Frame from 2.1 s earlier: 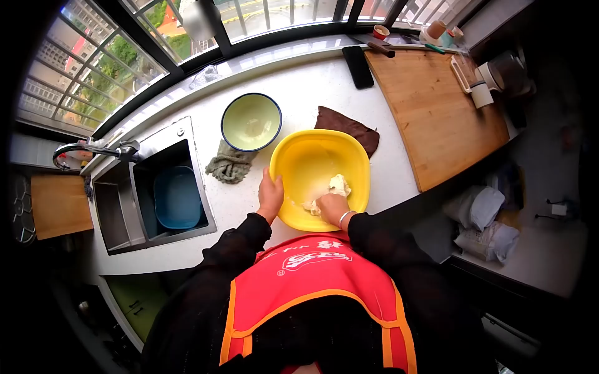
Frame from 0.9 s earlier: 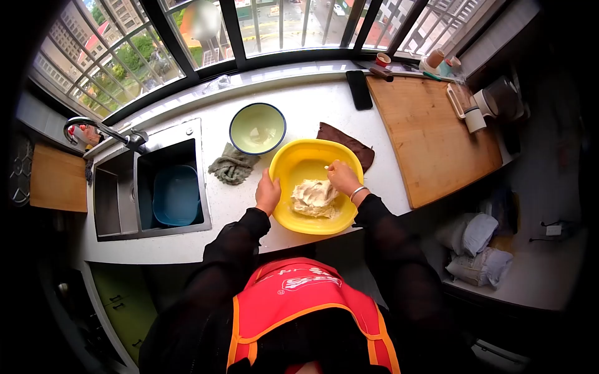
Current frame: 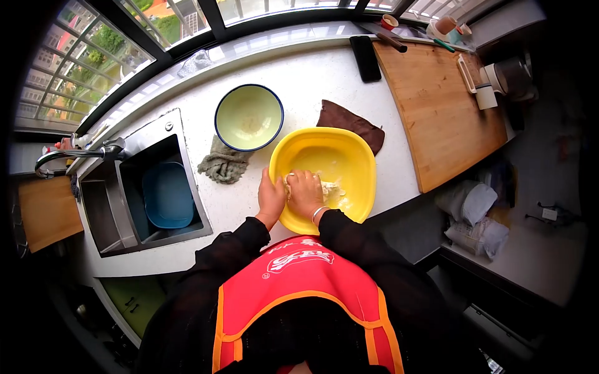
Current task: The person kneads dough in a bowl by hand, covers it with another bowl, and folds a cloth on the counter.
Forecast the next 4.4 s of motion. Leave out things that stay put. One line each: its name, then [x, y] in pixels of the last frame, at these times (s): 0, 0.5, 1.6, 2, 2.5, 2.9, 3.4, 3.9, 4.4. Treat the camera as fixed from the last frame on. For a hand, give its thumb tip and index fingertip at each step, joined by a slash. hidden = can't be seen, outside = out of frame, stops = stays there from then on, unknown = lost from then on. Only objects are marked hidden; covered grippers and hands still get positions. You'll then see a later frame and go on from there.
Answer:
yellow plastic bowl: [322, 180] [322, 180] [325, 179] [325, 176] [325, 178] [323, 187] [324, 186] [324, 186] [329, 191]
lump of white dough: [310, 191] [303, 169] [322, 210] [309, 182] [313, 208] [333, 266] [313, 255] [312, 219] [328, 266]
left hand: [280, 178]/[274, 168] [280, 178]/[274, 167] [282, 180]/[270, 169] [281, 180]/[275, 169] [280, 182]/[273, 171] [294, 215]/[281, 206] [277, 186]/[268, 172] [275, 185]/[270, 173] [280, 188]/[273, 174]
right hand: [291, 190]/[290, 180] [287, 172]/[288, 164] [329, 208]/[328, 209] [311, 196]/[310, 197] [309, 194]/[307, 193] [357, 181]/[356, 167] [345, 183]/[354, 168] [309, 178]/[322, 171] [333, 218]/[335, 203]

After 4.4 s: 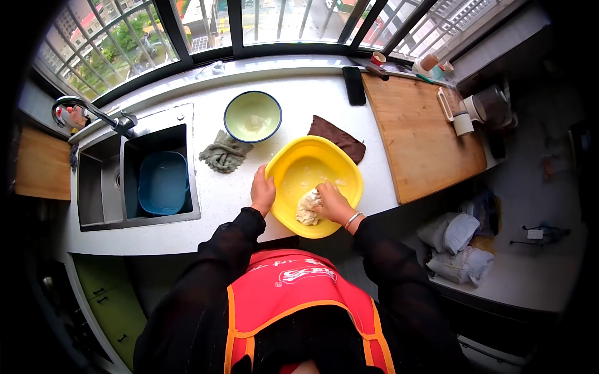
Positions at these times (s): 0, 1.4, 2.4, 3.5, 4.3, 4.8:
yellow plastic bowl: [314, 186] [315, 187] [316, 199] stops
lump of white dough: [312, 207] [306, 193] [322, 229] stops
left hand: [271, 177]/[266, 165] [272, 176]/[269, 166] [357, 216]/[361, 205] [419, 272]/[416, 266] [413, 284]/[401, 285] [458, 254]/[445, 240]
right hand: [316, 207]/[319, 194] [306, 198]/[304, 197] [308, 187]/[303, 182] [325, 103]/[320, 91] [378, 50]/[374, 48] [323, 102]/[318, 100]

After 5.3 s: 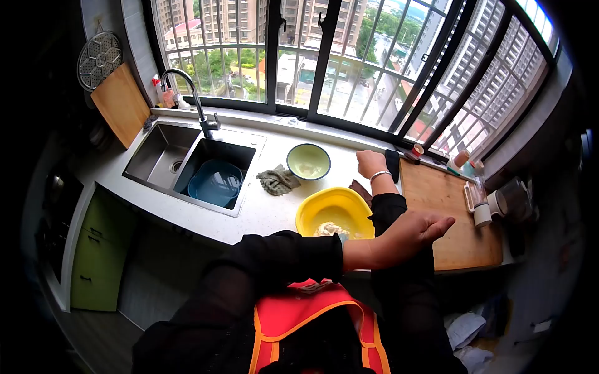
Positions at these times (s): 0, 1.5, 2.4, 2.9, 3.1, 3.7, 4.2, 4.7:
left hand: [452, 222]/[430, 235] [374, 241]/[364, 252] [320, 200]/[321, 191] [320, 200]/[319, 191] [320, 200]/[319, 192] stops
right hand: [362, 162]/[360, 161] [371, 165]/[366, 163] [339, 217]/[344, 219] [325, 212]/[327, 214] [329, 229]/[329, 226] [318, 216]/[320, 217] [317, 214]/[319, 211] [321, 232]/[319, 225]

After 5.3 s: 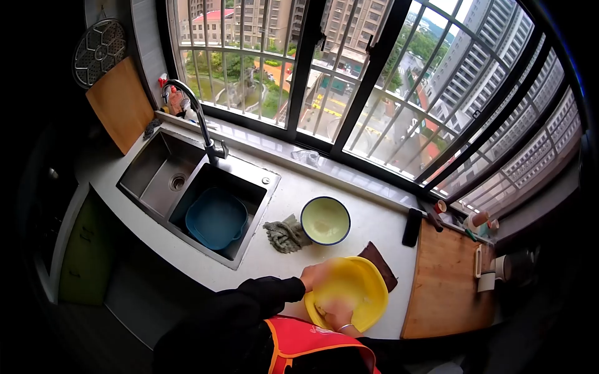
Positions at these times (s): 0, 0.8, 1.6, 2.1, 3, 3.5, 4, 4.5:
yellow plastic bowl: [346, 295] [353, 290] [350, 301] [356, 287] [357, 288] [347, 302] [351, 306] [352, 304]
lump of white dough: [334, 302] [339, 289] [338, 317] [341, 299] [347, 284] [339, 299] [334, 312] [330, 310]
left hand: [331, 272]/[329, 266] [332, 271]/[328, 265] [331, 273]/[328, 265] [332, 269]/[330, 262] [331, 268]/[330, 261] [317, 294]/[309, 278] [328, 274]/[328, 264] [329, 274]/[327, 268]
right hand: [329, 309]/[332, 303] [335, 282]/[336, 277] [335, 320]/[335, 318] [337, 304]/[337, 303] [343, 279]/[344, 278] [356, 279]/[361, 273] [337, 303]/[344, 304] [331, 309]/[338, 299]

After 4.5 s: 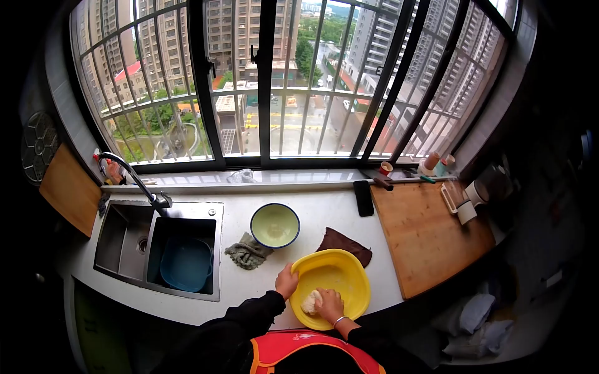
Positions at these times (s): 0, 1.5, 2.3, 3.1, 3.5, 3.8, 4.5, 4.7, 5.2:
lump of white dough: [314, 302] [315, 300] [316, 292] [316, 284] [318, 291] [314, 297] [312, 289] [313, 287] [327, 291]
right hand: [317, 301]/[318, 290] [316, 299]/[314, 291] [319, 293]/[318, 289] [316, 278]/[314, 269] [329, 270]/[329, 274] [313, 283]/[320, 285] [307, 286]/[308, 278] [309, 279]/[312, 271] [330, 290]/[339, 282]

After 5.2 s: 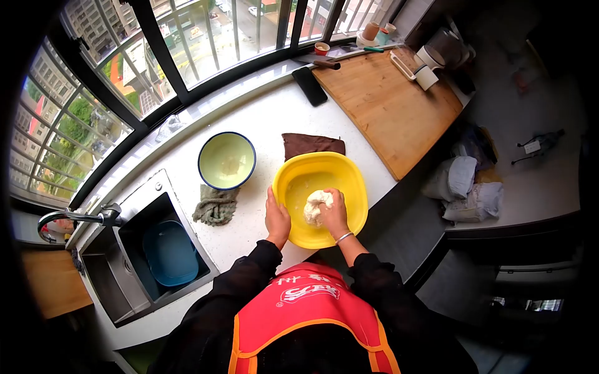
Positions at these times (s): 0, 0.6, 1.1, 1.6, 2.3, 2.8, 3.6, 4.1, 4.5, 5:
yellow plastic bowl: [320, 199] [319, 193] [318, 191] [317, 197] [319, 191] [320, 194] [318, 193] [319, 193] [318, 193] [319, 186]
lump of white dough: [318, 207] [323, 171] [288, 187] [325, 201] [310, 190] [317, 197] [330, 211] [315, 216] hidden hidden
left hand: [281, 205]/[269, 186] [283, 204]/[270, 185] [280, 192]/[269, 179] [277, 207]/[264, 193] [280, 181]/[276, 172] [278, 180]/[274, 172] [277, 183]/[272, 176] [277, 184]/[271, 175] [278, 184]/[274, 176] [283, 186]/[273, 170]
right hand: [321, 205]/[326, 191] [330, 165]/[342, 160] [287, 191]/[281, 181] [326, 192]/[329, 185] [304, 173]/[308, 173] [290, 213]/[288, 206] [331, 215]/[326, 201] [322, 226]/[317, 217] [315, 219]/[315, 217] [300, 192]/[299, 189]

